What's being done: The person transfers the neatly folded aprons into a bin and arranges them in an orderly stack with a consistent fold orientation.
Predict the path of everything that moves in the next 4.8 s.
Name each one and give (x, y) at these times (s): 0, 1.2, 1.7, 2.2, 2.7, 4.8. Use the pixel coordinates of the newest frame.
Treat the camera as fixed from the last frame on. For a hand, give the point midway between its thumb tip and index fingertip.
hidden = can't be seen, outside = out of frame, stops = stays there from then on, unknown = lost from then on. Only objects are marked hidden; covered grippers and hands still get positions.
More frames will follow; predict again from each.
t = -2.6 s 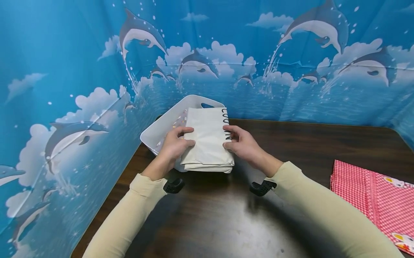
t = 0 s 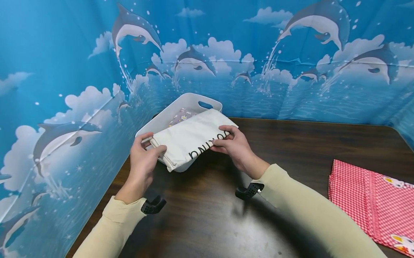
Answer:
folded white apron with black lettering: (193, 137) (185, 116) (181, 117) (177, 116) (183, 136) (183, 136)
left hand: (155, 140) (150, 123) (147, 123) (142, 122) (144, 126) (328, 206)
right hand: (211, 135) (208, 105) (203, 103) (200, 102) (214, 101) unknown

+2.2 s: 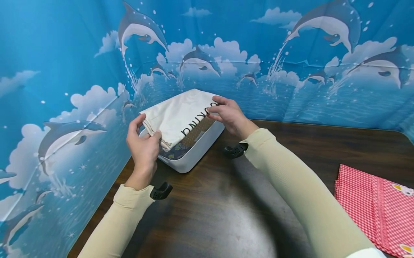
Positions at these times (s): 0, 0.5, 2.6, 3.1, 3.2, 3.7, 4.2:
folded white apron with black lettering: (181, 117) (187, 137) stops
folded red gingham apron: (385, 209) hidden hidden (390, 213) (391, 214) (368, 207) (313, 186)
left hand: (147, 122) (149, 126) (334, 212) (340, 233) (341, 233) (320, 230) (279, 220)
right hand: (205, 103) (219, 102) unknown

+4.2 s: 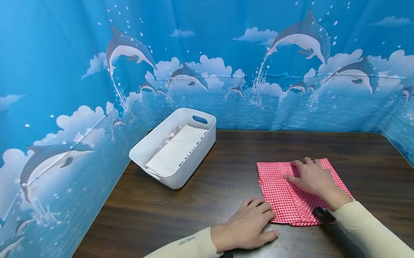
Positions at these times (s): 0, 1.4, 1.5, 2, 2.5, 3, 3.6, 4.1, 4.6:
folded red gingham apron: (302, 191) (297, 191) (296, 190) (295, 192) (295, 192) (292, 194) (288, 194) (280, 197) (280, 196)
left hand: (274, 227) (275, 216) (271, 208) (261, 206) (262, 205) (264, 216) (255, 200) (253, 196) (249, 191)
right hand: (287, 171) (290, 175) (289, 174) (298, 178) (297, 177) (289, 175) (301, 180) (286, 185) (286, 185)

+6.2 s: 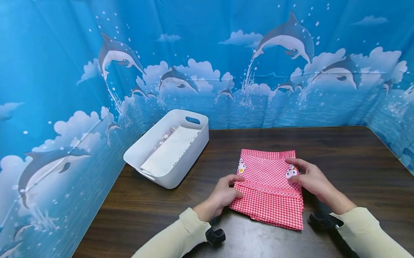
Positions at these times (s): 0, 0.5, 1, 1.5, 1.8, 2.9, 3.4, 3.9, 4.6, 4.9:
folded red gingham apron: (268, 185) (260, 171) (249, 154) (209, 147) (188, 150) (182, 157) (179, 161) (179, 157) (176, 154) (176, 151)
left hand: (239, 188) (228, 170) (217, 153) (177, 145) (158, 150) (148, 155) (146, 158) (145, 153) (141, 148) (139, 144)
right hand: (282, 168) (276, 158) (268, 142) (228, 133) (208, 136) (204, 148) (201, 140) (205, 143) (202, 143) (201, 139)

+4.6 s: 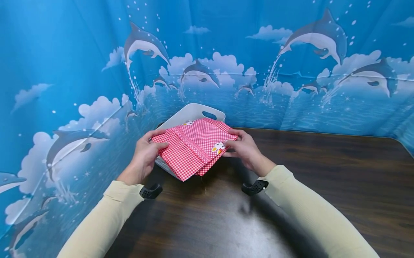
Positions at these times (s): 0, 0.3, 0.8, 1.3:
folded red gingham apron: (194, 145) (194, 142) (187, 111) (182, 116)
left hand: (161, 136) (160, 132) (152, 108) (147, 112)
right hand: (220, 137) (220, 133) (215, 103) (210, 104)

